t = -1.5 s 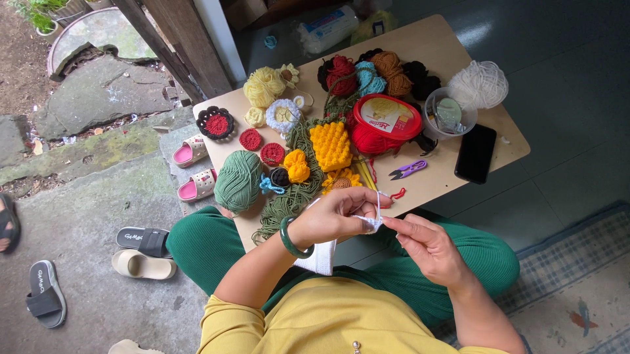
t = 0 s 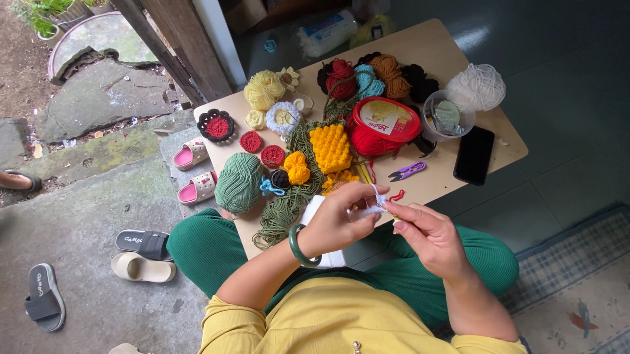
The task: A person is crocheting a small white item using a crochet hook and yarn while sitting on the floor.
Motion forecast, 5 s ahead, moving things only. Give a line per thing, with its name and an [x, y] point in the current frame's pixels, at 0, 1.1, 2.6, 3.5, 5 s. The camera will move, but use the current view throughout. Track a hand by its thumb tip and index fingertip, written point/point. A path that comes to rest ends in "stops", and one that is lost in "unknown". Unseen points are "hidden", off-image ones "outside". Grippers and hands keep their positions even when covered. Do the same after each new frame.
white crocheted piece: [337, 228] [357, 213] [359, 215] stops
yellow-handled crochet hook: [393, 211] [386, 199] [386, 197] [386, 200] [383, 203]
left hand: [375, 220]/[386, 191] [362, 201]/[366, 168] [363, 201]/[368, 172] [366, 204]/[368, 184] [363, 201]/[364, 188]
right hand: [395, 227]/[387, 206] [390, 206]/[380, 187] [394, 209]/[381, 190] [395, 213]/[381, 196] [393, 216]/[378, 197]

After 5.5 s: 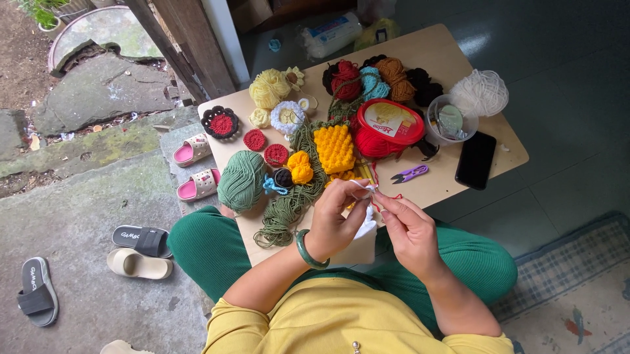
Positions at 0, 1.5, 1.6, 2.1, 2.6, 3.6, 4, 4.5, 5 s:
white crocheted piece: [366, 214] [363, 216] [364, 212] [364, 216] [355, 222] [353, 227] [355, 228] [362, 231] [350, 209]
yellow-handled crochet hook: [383, 205] [389, 211] [392, 215] [387, 209] [396, 215] [403, 228] [402, 226] [391, 235] [383, 193]
left hand: [366, 202]/[366, 183] [366, 210]/[372, 181] [366, 212]/[375, 185] [372, 211]/[373, 179] [365, 214]/[374, 190] [366, 218]/[377, 204] [367, 219]/[381, 206] [372, 247]/[377, 227] [361, 211]/[363, 179]
right hand: [384, 213]/[377, 193] [396, 224]/[383, 205] [394, 224]/[384, 205] [388, 214]/[395, 199] [393, 217]/[397, 210] [398, 231]/[398, 222] [407, 232]/[406, 224] [396, 246]/[387, 233] [386, 206]/[378, 190]

